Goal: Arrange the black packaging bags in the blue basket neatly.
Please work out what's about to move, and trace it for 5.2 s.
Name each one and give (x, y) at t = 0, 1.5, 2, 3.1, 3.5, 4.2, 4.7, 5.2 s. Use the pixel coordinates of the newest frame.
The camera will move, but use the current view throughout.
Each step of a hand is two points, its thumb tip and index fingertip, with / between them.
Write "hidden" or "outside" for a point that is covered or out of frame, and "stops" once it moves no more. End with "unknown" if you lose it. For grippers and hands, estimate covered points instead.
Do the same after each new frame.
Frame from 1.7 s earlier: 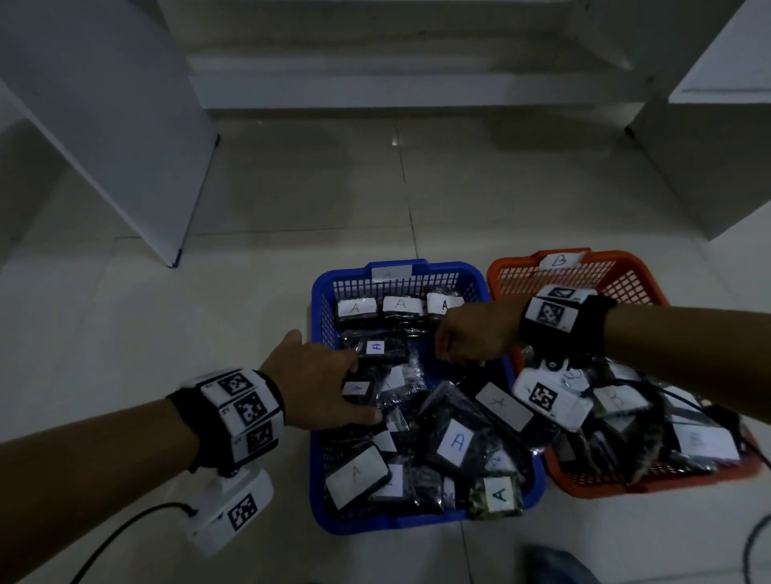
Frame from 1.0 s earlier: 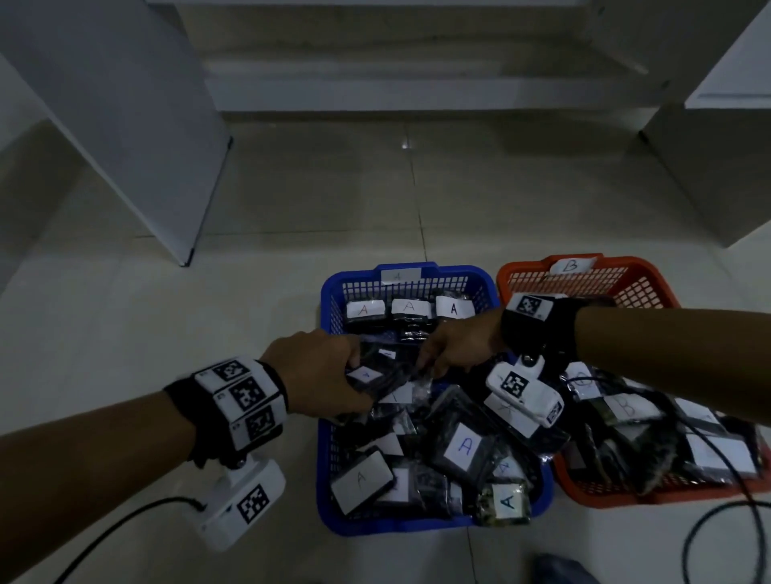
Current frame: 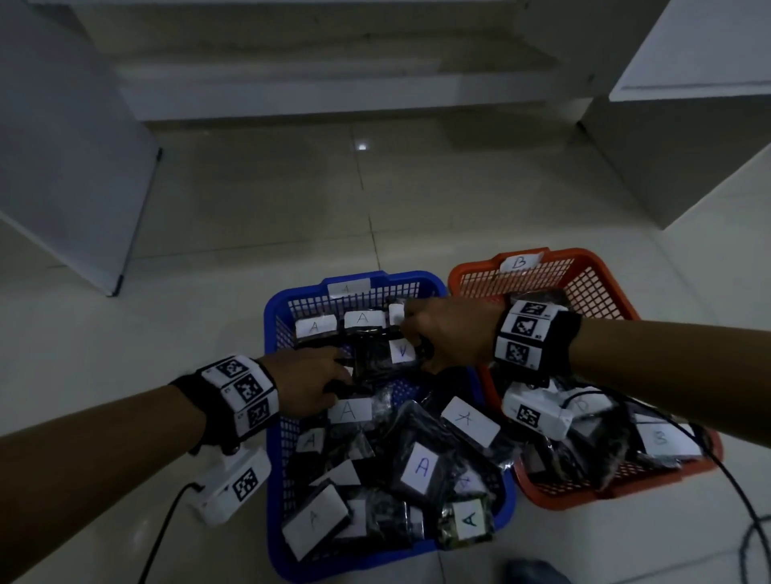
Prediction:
shiny crinkled black bag with A label: (355, 409) (358, 416) (357, 419) (313, 362) (243, 350) (248, 333) (261, 339) (278, 345)
black bag with small blue A label: (392, 354) (380, 361) (387, 361) (386, 364) (380, 373) (374, 369) (362, 366) (379, 368)
left hand: (340, 395)/(353, 383) (341, 426)/(333, 407) (344, 428)/(340, 405) (301, 304)/(282, 334) (212, 297)/(217, 330) (211, 284)/(225, 313) (225, 292)/(238, 320) (242, 298)/(253, 325)
right hand: (426, 367)/(415, 341) (424, 361)/(404, 363) (428, 326)/(407, 319) (418, 365)/(403, 373) (339, 387)/(339, 370) (411, 355)/(405, 339) (399, 379)/(399, 390) (414, 352)/(406, 332)

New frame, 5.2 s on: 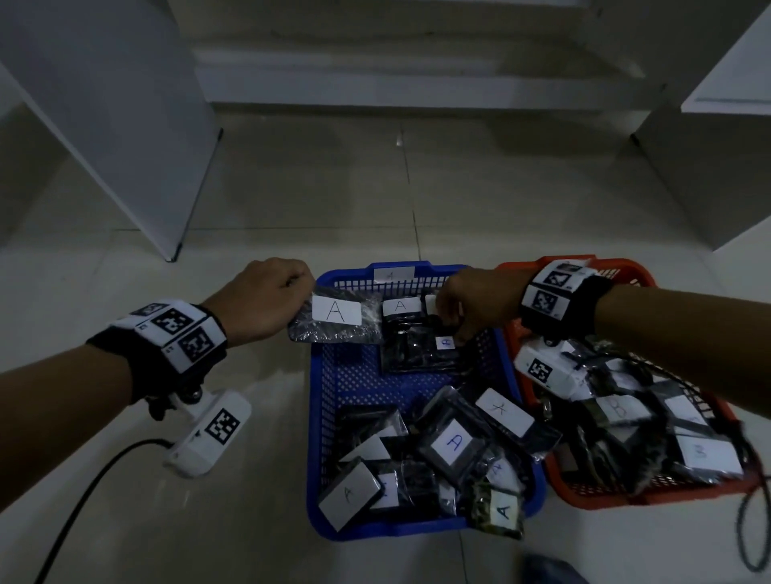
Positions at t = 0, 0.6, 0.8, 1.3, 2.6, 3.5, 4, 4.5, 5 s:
shiny crinkled black bag with A label: (337, 315) (414, 305) (439, 288) (426, 305) stops
black pouch with blue A label: (452, 442) (452, 442) (452, 442) (452, 442) (438, 389) (356, 355) stops
small black pack with large white A label: (349, 495) (349, 495) (349, 495) (349, 495) (349, 495) (349, 495) (349, 493) (355, 357) (351, 328)
left hand: (305, 269)/(310, 297) (380, 272)/(388, 277) (383, 273)/(385, 277) (398, 353)/(403, 339) (371, 406)/(369, 401) (315, 361)/(316, 356) (360, 502)/(345, 451) (351, 347)/(340, 352) (333, 327)/(337, 337)
right hand: (455, 341)/(448, 322) (443, 343)/(424, 295) (460, 321)/(455, 281) (452, 323)/(445, 296) (462, 418)/(425, 370) (382, 347)/(366, 353) (411, 374)/(393, 380) (389, 385)/(381, 351) (368, 340)/(371, 333)

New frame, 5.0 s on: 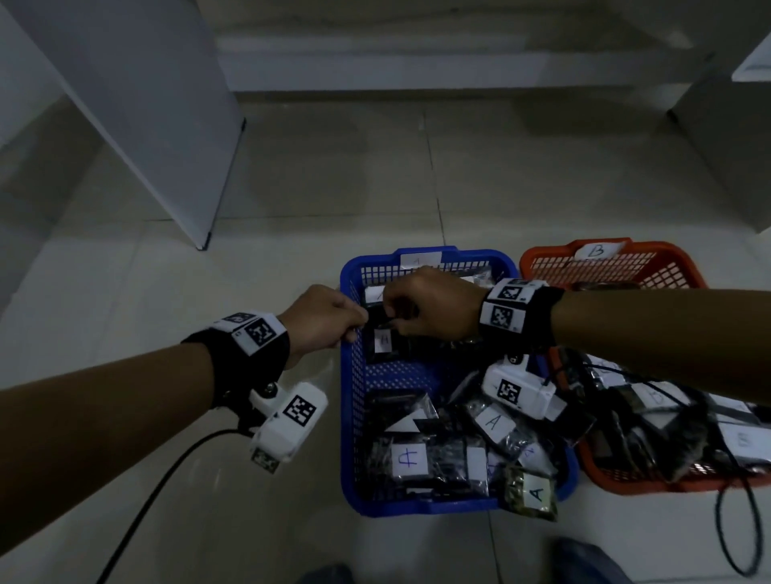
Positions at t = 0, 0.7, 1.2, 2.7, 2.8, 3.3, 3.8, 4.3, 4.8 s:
black pouch with blue A label: (383, 342) hidden hidden (378, 345) (378, 345) (376, 326) (412, 288) (453, 300) (464, 326)
small black pack with large white A label: (378, 313) (402, 330) stops
left hand: (361, 312)/(365, 321) (379, 368)/(366, 361) (416, 394)/(413, 385) (377, 390)/(363, 326) (380, 392)/(367, 323) (384, 363)/(362, 298) (430, 325)/(386, 275) (440, 309)/(421, 276) (413, 354)/(409, 331)
right hand: (396, 325)/(398, 318) (407, 306)/(404, 308) (515, 419)/(491, 392) (418, 356)/(415, 313) (418, 355)/(418, 314) (475, 266)/(463, 265) (463, 269)/(462, 268) (472, 297)/(468, 283) (479, 318)/(468, 308)

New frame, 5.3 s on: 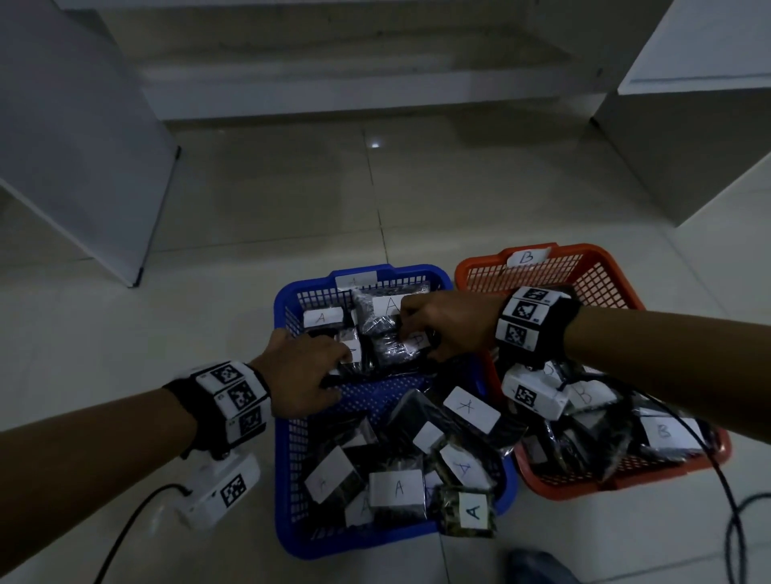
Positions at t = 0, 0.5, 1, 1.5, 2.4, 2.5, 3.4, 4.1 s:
small greenish packet with A label: (469, 512) (469, 512) (469, 512) (469, 512) (467, 509) (466, 510) (453, 426) (337, 336)
small black pack with faint A label: (331, 476) (331, 476) (331, 476) (331, 476) (328, 460) (329, 424) (320, 363) (310, 362)
left hand: (348, 386)/(349, 355) (344, 392)/(348, 349) (350, 379)/(366, 328) (371, 386)/(373, 381) (342, 437)/(344, 428) (334, 397)/(337, 389) (316, 389)/(306, 369) (286, 378)/(288, 347)
right hand: (432, 354)/(402, 333) (435, 367)/(408, 337) (427, 348)/(404, 319) (466, 391)/(445, 359) (478, 517)/(440, 485) (473, 513)/(441, 481) (463, 417)/(456, 395) (339, 323)/(331, 312)

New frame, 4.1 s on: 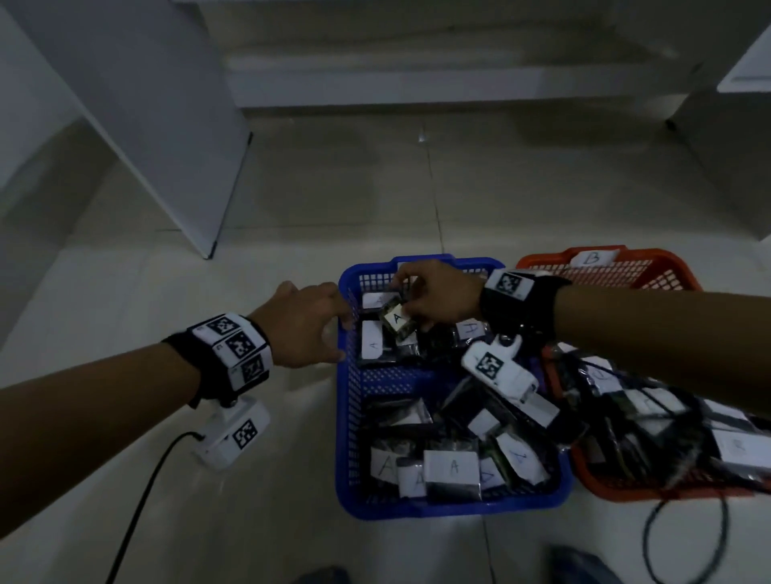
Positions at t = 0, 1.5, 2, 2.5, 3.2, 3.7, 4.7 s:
small greenish packet with A label: (398, 318) hidden (372, 338) stops
black packet with wide white A label: (452, 471) (452, 471) (450, 469) (445, 392) (375, 301) (374, 303) (380, 302)
small black packet with thin A label: (411, 479) (411, 479) (411, 479) (411, 479) (411, 479) (422, 478) (392, 343)
left hand: (350, 352)/(352, 323) (377, 370)/(385, 340) (410, 453)/(405, 444) (407, 443)/(403, 432) (368, 357)/(369, 348) (408, 449)/(409, 441) (371, 329)/(378, 323)
right hand: (402, 305)/(394, 294) (409, 334)/(408, 314) (462, 465)/(461, 436) (456, 358)/(446, 359) (385, 284)/(380, 283) (399, 314)/(398, 315) (420, 363)/(402, 332)

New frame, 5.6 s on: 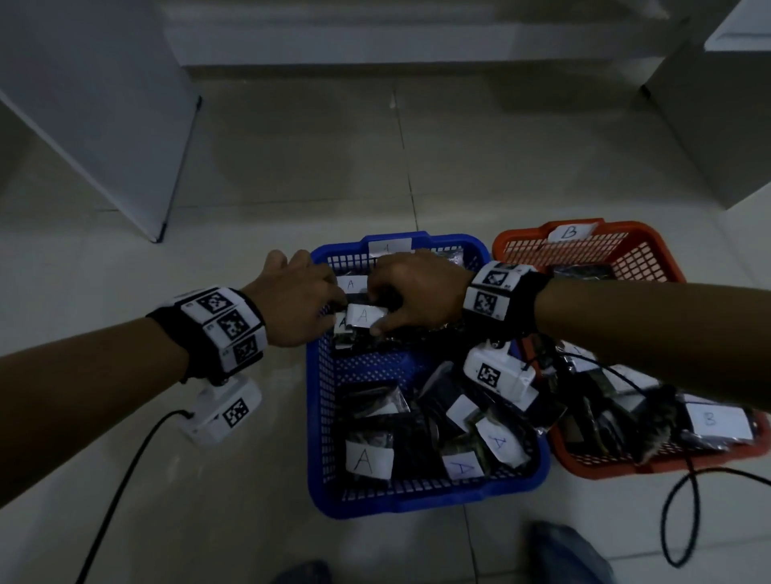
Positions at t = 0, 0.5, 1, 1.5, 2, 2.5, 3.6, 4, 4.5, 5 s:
long flat black bag with A label: (457, 405) (457, 405) (450, 384) (379, 321) (406, 361) (383, 289) (373, 286) stops
small clear-wrapped black packet with blue A label: (501, 441) (501, 441) (501, 441) (429, 334) (446, 377) (462, 418) (462, 418) (462, 420) (456, 395) (418, 388)
black packet with large thin A label: (369, 459) (369, 459) (369, 459) (369, 459) (369, 459) (369, 459) (369, 459) (368, 459) (377, 444) (404, 436)
left hand: (339, 313)/(348, 302) (421, 381)/(431, 352) (430, 353)/(421, 352) (360, 286)/(366, 294) (379, 324)/(382, 332) (342, 272)/(342, 282) (375, 359)/(381, 348) (384, 436)/(387, 421) (393, 401)/(386, 413) (393, 403)/(404, 377)
right hand: (373, 329)/(382, 302) (497, 362)/(503, 350) (510, 407)/(496, 356) (497, 387)/(475, 338) (450, 423)/(463, 374) (431, 354)/(451, 321) (447, 327)/(442, 324) (483, 432)/(469, 401) (463, 414)/(448, 366) (430, 387)/(437, 384)

